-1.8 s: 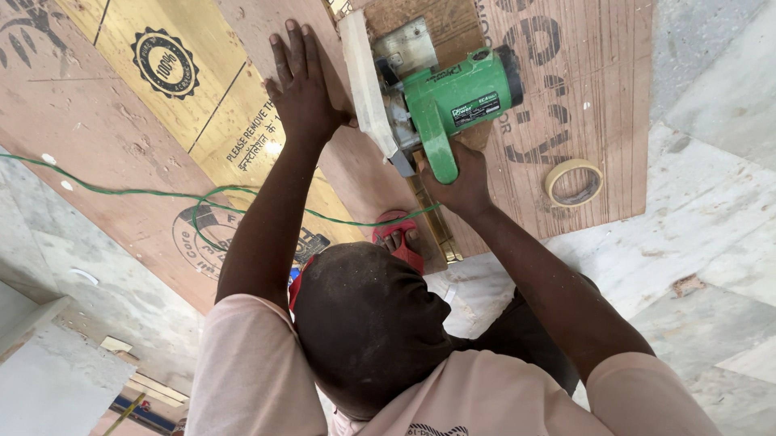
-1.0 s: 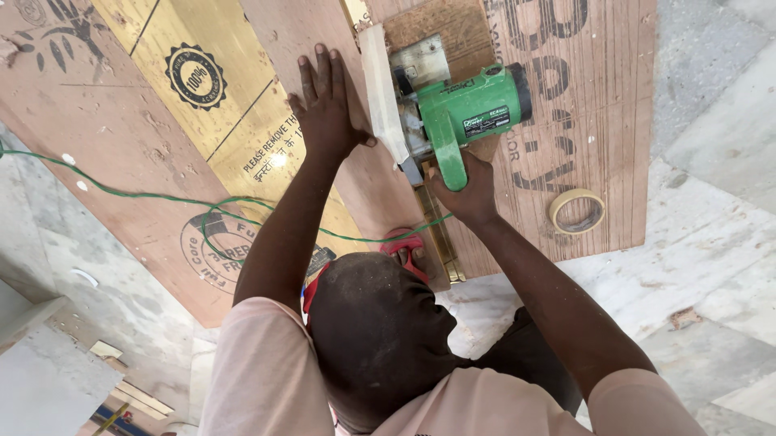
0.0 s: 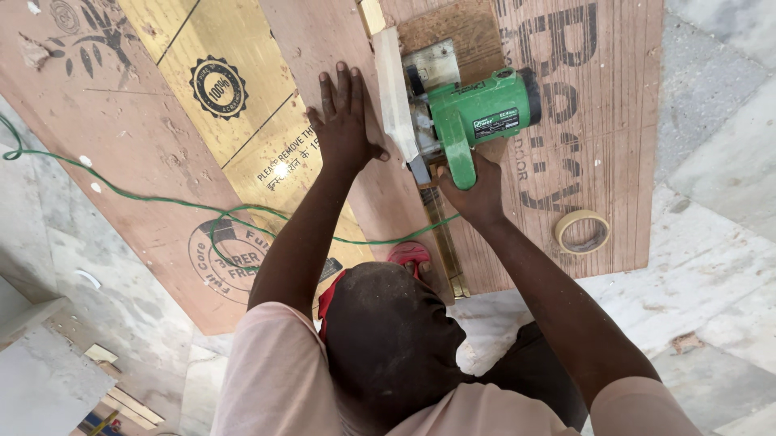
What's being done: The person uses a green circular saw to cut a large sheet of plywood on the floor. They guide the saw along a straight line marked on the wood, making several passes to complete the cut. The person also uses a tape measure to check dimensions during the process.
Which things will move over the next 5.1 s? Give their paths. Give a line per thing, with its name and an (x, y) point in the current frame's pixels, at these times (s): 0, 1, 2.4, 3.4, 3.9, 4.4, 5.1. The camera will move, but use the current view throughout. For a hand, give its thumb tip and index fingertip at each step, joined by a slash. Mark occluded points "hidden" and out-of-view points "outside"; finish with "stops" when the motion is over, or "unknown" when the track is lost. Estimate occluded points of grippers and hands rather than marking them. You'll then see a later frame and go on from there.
green circular saw: (461, 115) (455, 97) (451, 69) (438, 46) (435, 31) (431, 16) outside
left hand: (387, 159)/(353, 69) (386, 159)/(353, 69) (383, 157)/(351, 62) (339, 53)/outside (341, 42)/outside stops
right hand: (441, 171)/(450, 169) (437, 155)/(444, 152) (437, 134)/(444, 128) (429, 109)/(435, 109) (426, 100)/(432, 100) (423, 87)/(428, 87) (419, 66)/(423, 64)

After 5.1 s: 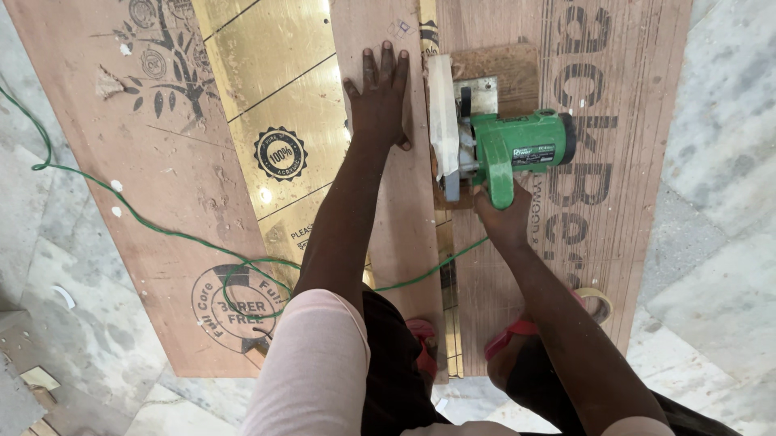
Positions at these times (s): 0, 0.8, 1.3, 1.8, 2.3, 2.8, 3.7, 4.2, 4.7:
green circular saw: (496, 139) (498, 128) (497, 118) (499, 107) (494, 95) (495, 83) (495, 57) (495, 41) (495, 25)
green power cord: (246, 260) (249, 263) (263, 222) (254, 194) (239, 203) stops
left hand: (407, 147)/(402, 50) (418, 275)/(422, 255) (370, 198)/(372, 186) (367, 134)/(394, 52) (367, 134)/(395, 49) (368, 129)/(395, 47) (391, 50)/outside stops
right hand: (478, 190)/(481, 189) (476, 173)/(480, 173) (475, 165)/(478, 166) (477, 157)/(479, 156) (476, 152)/(479, 149) (476, 142)/(480, 141) (475, 122)/(479, 121) (474, 106)/(478, 107) (473, 90)/(478, 89)

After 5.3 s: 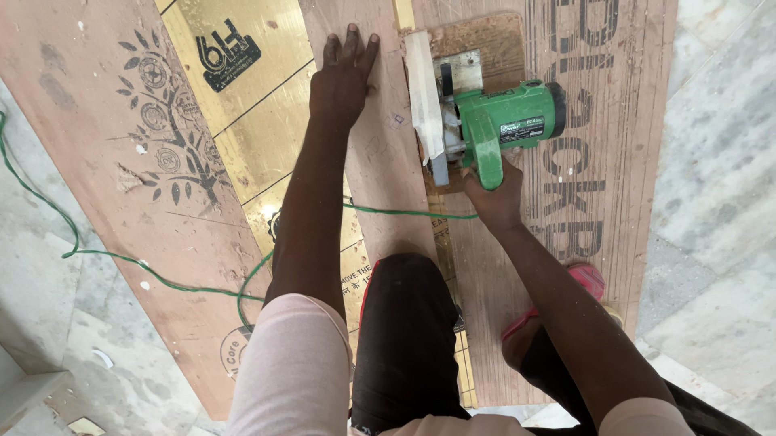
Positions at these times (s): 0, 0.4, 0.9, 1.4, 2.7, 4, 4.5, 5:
green circular saw: (483, 115) (482, 106) (482, 96) (480, 83) (467, 62) (467, 33) (467, 22) (462, 9)
left hand: (371, 90)/(373, 34) (382, 58)/(358, 28) (383, 89)/outside (382, 89)/outside (372, 38)/outside (379, 84)/outside (379, 79)/outside (380, 52)/outside
right hand: (467, 172)/(470, 170) (465, 166)/(468, 164) (465, 159)/(467, 155) (464, 146)/(465, 144) (462, 118)/(464, 116) (457, 91)/(460, 89) (455, 78)/(458, 78) (451, 64)/(453, 63)

